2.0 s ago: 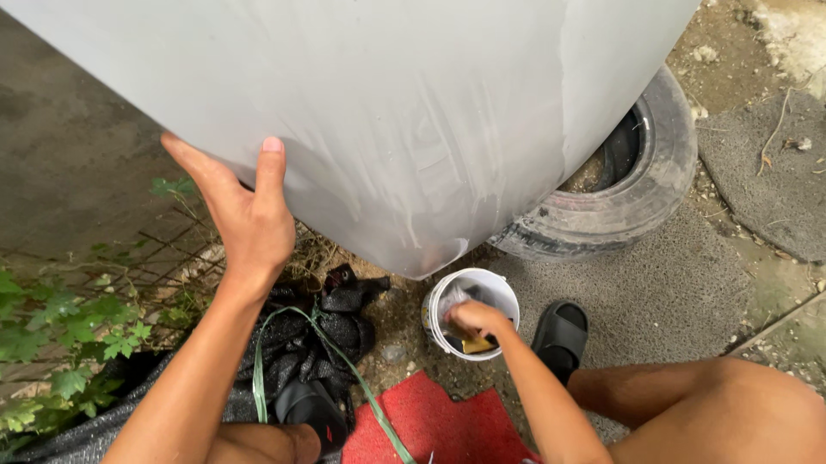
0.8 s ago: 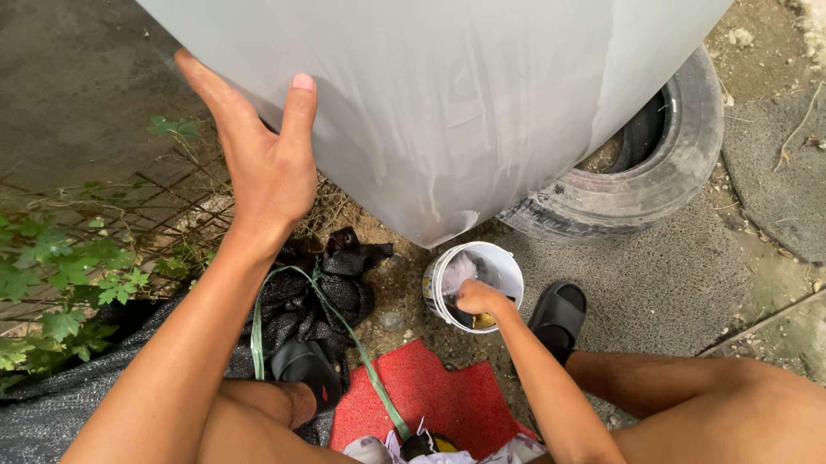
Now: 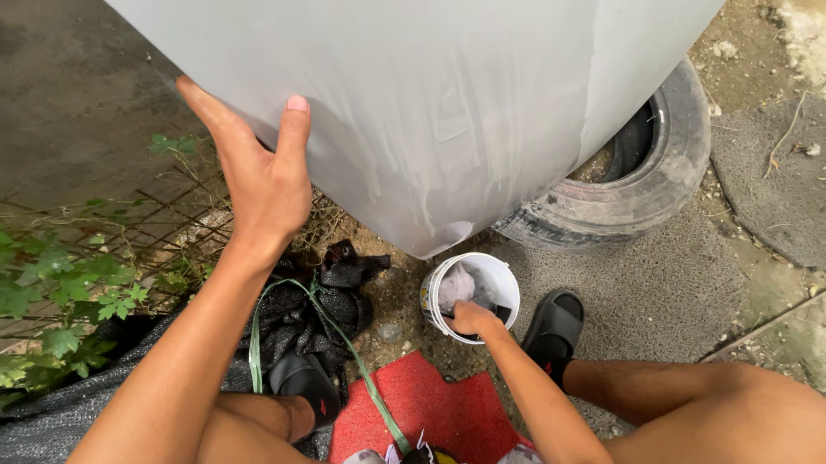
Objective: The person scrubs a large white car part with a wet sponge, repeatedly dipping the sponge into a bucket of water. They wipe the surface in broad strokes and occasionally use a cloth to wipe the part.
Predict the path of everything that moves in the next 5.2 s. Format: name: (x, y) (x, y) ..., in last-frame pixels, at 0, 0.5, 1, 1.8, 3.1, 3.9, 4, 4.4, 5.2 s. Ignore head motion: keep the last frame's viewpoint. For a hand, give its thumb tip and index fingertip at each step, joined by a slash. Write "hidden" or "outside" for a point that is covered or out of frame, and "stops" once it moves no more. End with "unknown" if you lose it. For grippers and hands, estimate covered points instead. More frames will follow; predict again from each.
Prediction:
yellow and black sanding sponge: (472, 330) (500, 302) outside outside (517, 68) (575, 121) (520, 102) (557, 99) (588, 139)
left hand: (298, 108)/(185, 76) (269, 85)/(188, 53) (247, 67)/(216, 16) (251, 74)/(242, 31) (217, 79)/(210, 45) (193, 82)/(177, 58) (184, 83)/(168, 76) (181, 91)/(186, 82) (215, 92)/(202, 71)
right hand: (438, 319)/(456, 315) (457, 288)/(475, 270) outside (390, 25)/outside (480, 76)/(502, 74) (549, 116)/(563, 121) (479, 120)/(494, 123) (521, 114)/(526, 121) (569, 129)/(576, 140)

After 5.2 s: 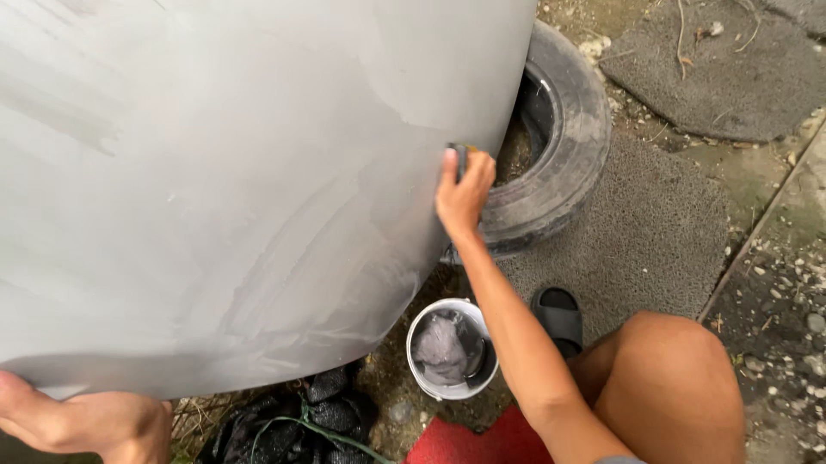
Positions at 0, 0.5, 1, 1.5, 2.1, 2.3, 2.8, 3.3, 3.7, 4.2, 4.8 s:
yellow and black sanding sponge: (462, 160) (452, 240) (420, 285) (451, 256) (477, 217) (447, 264) (412, 306) (398, 319) (413, 281) (420, 252) (346, 254)
left hand: (36, 364)/(2, 365) (17, 362)/(24, 314) (9, 366)/outside (21, 357)/(11, 323) (17, 372)/(24, 343) (22, 367)/(11, 340) (18, 359)/(9, 319) (11, 356)/(0, 319) (18, 359)/(1, 324) (7, 362)/(2, 340) (7, 365)/(7, 322)
right hand: (444, 157)/(461, 159) (459, 211)/(471, 217) (424, 265)/(437, 269) (449, 232)/(461, 236) (480, 188)/(481, 202) (449, 240)/(456, 246) (415, 289)/(426, 290) (391, 313)/(407, 306) (387, 292)/(406, 277) (402, 266)/(423, 250) (330, 279)/(345, 256)

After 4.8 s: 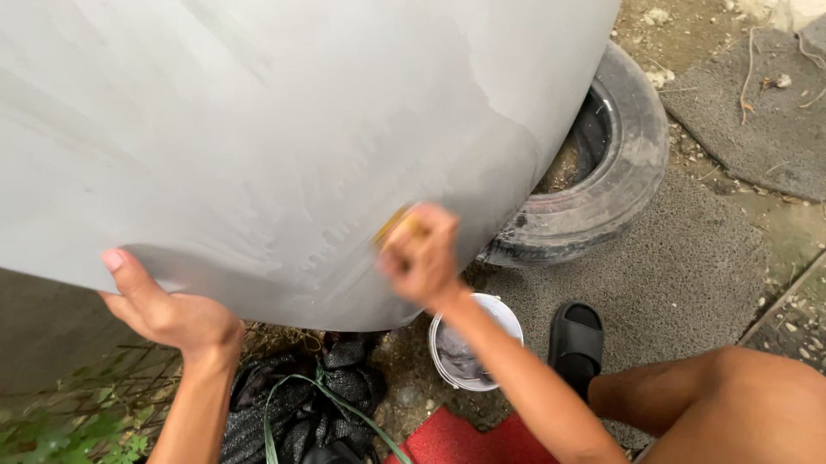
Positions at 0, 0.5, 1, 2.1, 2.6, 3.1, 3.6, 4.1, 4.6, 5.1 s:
yellow and black sanding sponge: (400, 229) (286, 281) (422, 94) (491, 152) (482, 163) (479, 159) (481, 149) (487, 149) outside outside
left hand: (110, 259)/(100, 225) (112, 259)/(127, 224) (129, 259)/(125, 240) (393, 167)/(369, 91) outside (435, 10)/outside (294, 116)/(231, 2) (270, 301)/(206, 212) (248, 286)/(182, 218) (246, 291)/(193, 230)
right hand: (380, 251)/(399, 231) (289, 290)/(304, 273) (389, 108)/(417, 101) (475, 149)/(495, 149) (462, 164)/(482, 163) (461, 159)/(480, 158) (464, 151)/(485, 148) (470, 152)/(492, 149) outside (241, 30)/outside

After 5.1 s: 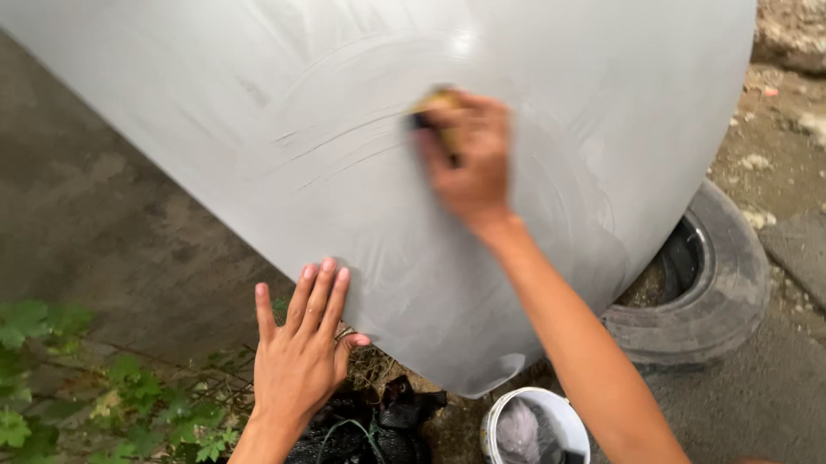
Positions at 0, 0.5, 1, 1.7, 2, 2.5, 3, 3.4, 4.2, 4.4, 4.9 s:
yellow and black sanding sponge: (440, 119) (382, 89) (558, 135) (322, 267) (131, 64) outside (492, 24) outside outside outside outside
left hand: (364, 329)/(344, 271) (367, 317)/(315, 274) (395, 336)/(345, 300) (420, 328)/(404, 291) (418, 327)/(405, 295) (390, 289)/(363, 258) (337, 230)/(317, 213) (360, 225)/(344, 209) (360, 229)/(349, 213) (359, 226)/(344, 208) (376, 226)/(358, 209)
right hand: (422, 142)/(437, 121) (371, 112)/(395, 91) (531, 131)/(557, 128) (312, 290)/(303, 263) (118, 95)/(130, 60) outside (468, 18)/(498, 1) (164, 7)/outside (45, 7)/outside outside outside

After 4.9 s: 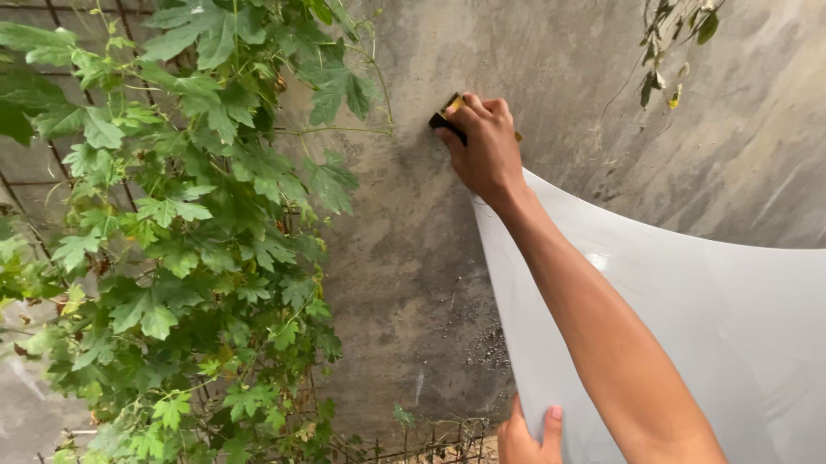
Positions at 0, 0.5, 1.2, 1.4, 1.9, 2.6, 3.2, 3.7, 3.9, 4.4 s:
yellow and black sanding sponge: (452, 116) (481, 123) (478, 113) (482, 143) (481, 163) (607, 278) (585, 350) (461, 132) (462, 132) (470, 141)
left hand: (556, 407)/(536, 382) (564, 410)/(544, 386) (567, 412)/(548, 390) (567, 416)/(550, 393) (569, 418)/(549, 395) (545, 355)/(526, 292) (489, 158)/(469, 110) (489, 227)/(479, 189) (506, 243)/(488, 207) (506, 244)/(490, 210)
right hand: (445, 145)/(449, 127) (464, 133)/(476, 123) (462, 123)/(475, 119) (466, 146)/(477, 142) (462, 162)/(469, 155) (589, 286)/(603, 272) (579, 365)/(590, 330) (461, 153)/(463, 123) (465, 156)/(463, 126) (473, 154)/(463, 124)

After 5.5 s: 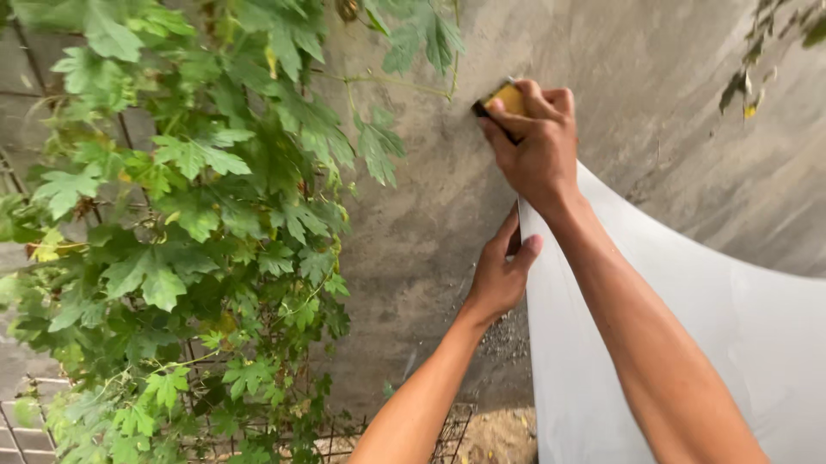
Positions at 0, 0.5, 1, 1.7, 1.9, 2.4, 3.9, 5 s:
yellow and black sanding sponge: (503, 108) (509, 97) (529, 104) (519, 104) (534, 113) (533, 119) (568, 190) (577, 162)
left hand: (540, 235)/(527, 195) (541, 236)/(528, 198) (541, 237)/(528, 198) (538, 239)/(525, 200) (538, 238)/(525, 201) (537, 238)/(523, 200) (506, 241)/(499, 217) (516, 238)/(502, 214)
right hand: (500, 106)/(510, 95) (508, 105)/(509, 103) (522, 117)/(529, 105) (509, 117)/(518, 97) (523, 129)/(533, 108) (512, 121)/(520, 104) (562, 206)/(577, 193) (555, 167)/(566, 157)

